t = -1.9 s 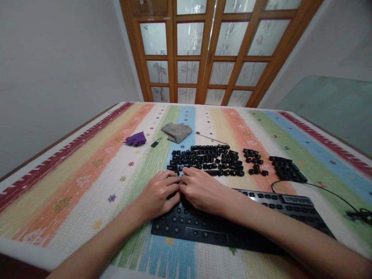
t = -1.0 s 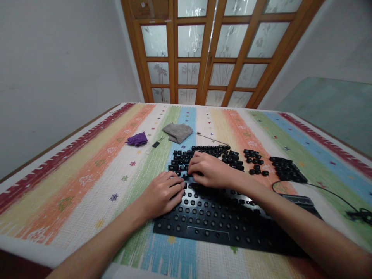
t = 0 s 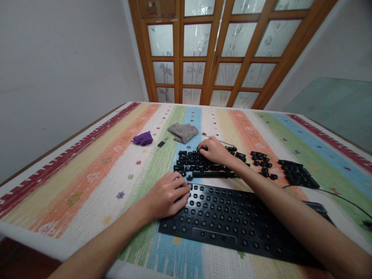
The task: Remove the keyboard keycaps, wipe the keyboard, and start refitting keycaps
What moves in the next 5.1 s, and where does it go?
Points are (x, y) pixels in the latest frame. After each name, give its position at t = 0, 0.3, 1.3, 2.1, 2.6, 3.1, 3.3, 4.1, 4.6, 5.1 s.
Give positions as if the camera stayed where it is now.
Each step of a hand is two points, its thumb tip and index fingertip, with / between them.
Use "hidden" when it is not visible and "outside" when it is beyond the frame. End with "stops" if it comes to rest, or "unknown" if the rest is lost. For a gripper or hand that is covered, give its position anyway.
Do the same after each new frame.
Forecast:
black keycap: (198, 149) (198, 148) (207, 169) (199, 187) (198, 188) (198, 187) (199, 185) (201, 186) (201, 185) hidden
left hand: (190, 194)/(192, 192) (190, 194)/(191, 193) (190, 194)/(192, 193) (190, 193)/(193, 190) (189, 193)/(195, 190) (190, 193)/(196, 192) (189, 194)/(196, 192) (190, 194)/(199, 189) (192, 195)/(200, 190) (193, 194)/(198, 192)
right hand: (201, 150)/(198, 152) (200, 148)/(197, 151) (208, 169)/(206, 170) (203, 188)/(197, 187) (199, 189)/(192, 189) (198, 189)/(193, 189) (199, 188)/(195, 186) (199, 189)/(198, 187) (199, 187)/(195, 188) (199, 188)/(196, 191)

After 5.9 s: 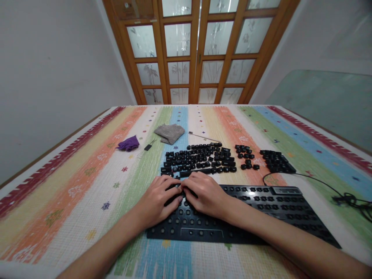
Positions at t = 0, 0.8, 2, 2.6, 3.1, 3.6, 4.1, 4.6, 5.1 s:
black keycap: hidden (199, 151) (189, 156) (189, 186) (188, 186) (187, 185) (188, 187) hidden hidden
left hand: (180, 197)/(184, 193) (180, 199)/(185, 191) (180, 198)/(184, 187) (179, 192)/(184, 172) (186, 190)/(192, 182) (185, 190)/(188, 185) (186, 191)/(191, 188) (188, 192)/(190, 193) (187, 193)/(189, 193)
right hand: (185, 189)/(183, 192) (199, 151)/(197, 153) (189, 157)/(187, 156) (191, 189)/(188, 187) (191, 190)/(187, 187) (191, 189)/(187, 188) (192, 188)/(189, 186) (192, 189)/(189, 189) (192, 188)/(190, 191)

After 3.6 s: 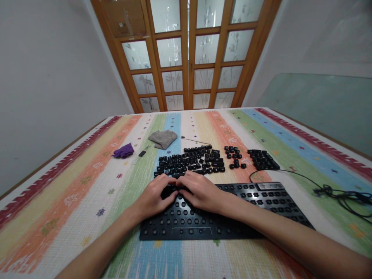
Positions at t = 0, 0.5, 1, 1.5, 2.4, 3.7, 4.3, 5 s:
black keycap: hidden hidden hidden hidden hidden (184, 154) (186, 186) (187, 188)
left hand: (175, 191)/(178, 186) (176, 192)/(181, 189) (178, 193)/(180, 194) (177, 194)/(180, 194) (178, 195)/(181, 192) (177, 197)/(182, 191) (178, 196)/(183, 191) (176, 198)/(188, 190)
right hand: (181, 190)/(178, 190) (182, 190)/(179, 188) (182, 190)/(180, 190) (183, 189)/(180, 192) (183, 171)/(184, 173) (185, 155)/(185, 156) (188, 186)/(188, 187) (189, 189)/(188, 191)

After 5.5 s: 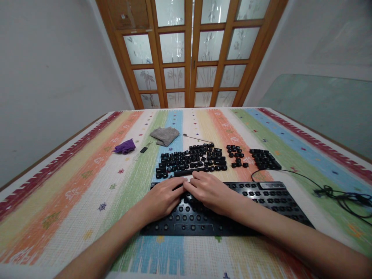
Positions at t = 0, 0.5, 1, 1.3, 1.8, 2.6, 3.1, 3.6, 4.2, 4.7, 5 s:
black keycap: hidden hidden hidden hidden (190, 148) (188, 153) (195, 180) (195, 184) (196, 185) stops
left hand: (179, 195)/(191, 188) (179, 196)/(188, 189) (180, 195)/(192, 188) (180, 196)/(192, 188) (185, 201)/(195, 190) (185, 201)/(196, 191) (184, 200)/(195, 190) (187, 195)/(196, 189) (192, 195)/(200, 186) stops
right hand: (193, 189)/(188, 190) (194, 192)/(188, 191) (194, 185)/(191, 186) (195, 158)/(191, 159) (193, 147)/(190, 148) (190, 155)/(188, 153) (195, 183)/(195, 181) (198, 185)/(194, 183) (199, 187)/(197, 186) stops

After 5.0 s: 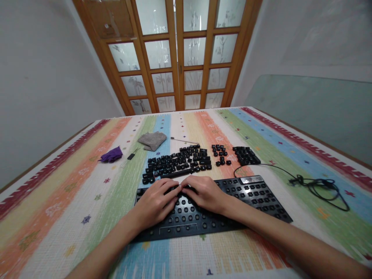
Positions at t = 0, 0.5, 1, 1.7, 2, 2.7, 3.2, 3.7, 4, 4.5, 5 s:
black keycap: hidden hidden hidden hidden hidden (181, 150) (182, 158) (187, 185) stops
left hand: (175, 198)/(184, 190) (176, 199)/(185, 187) (176, 198)/(185, 187) (178, 197)/(186, 190) (177, 198)/(184, 188) (177, 198)/(184, 189) (177, 198)/(185, 189) (178, 197)/(185, 188) (177, 198)/(186, 187) (177, 200)/(188, 188) (178, 200)/(191, 188)
right hand: (184, 190)/(181, 190) (183, 187)/(181, 187) (183, 187)/(182, 188) (184, 189)/(180, 188) (182, 169)/(182, 169) (184, 149)/(181, 150) (183, 160)/(181, 159) (188, 185)/(189, 184) (189, 185)/(187, 184) (191, 188)/(187, 188) (191, 188)/(187, 188)

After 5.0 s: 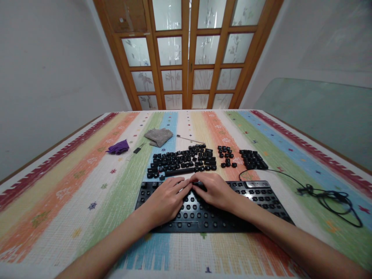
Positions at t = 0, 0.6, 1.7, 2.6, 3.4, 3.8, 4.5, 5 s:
black keycap: hidden hidden (191, 147) (192, 150) (196, 184) stops
left hand: (181, 197)/(195, 186) (190, 202)/(195, 188) (193, 221)/(197, 204) (192, 219)/(197, 204) (196, 214)/(197, 205) (201, 207)/(203, 193) (207, 212)/(200, 200) (208, 219)/(200, 203)
right hand: (194, 186)/(190, 186) (194, 185)/(191, 185) (191, 147)/(190, 148) (194, 153)/(190, 151) (199, 185)/(198, 184) (201, 184)/(197, 185) (200, 185)/(198, 185) (201, 175)/(199, 177)

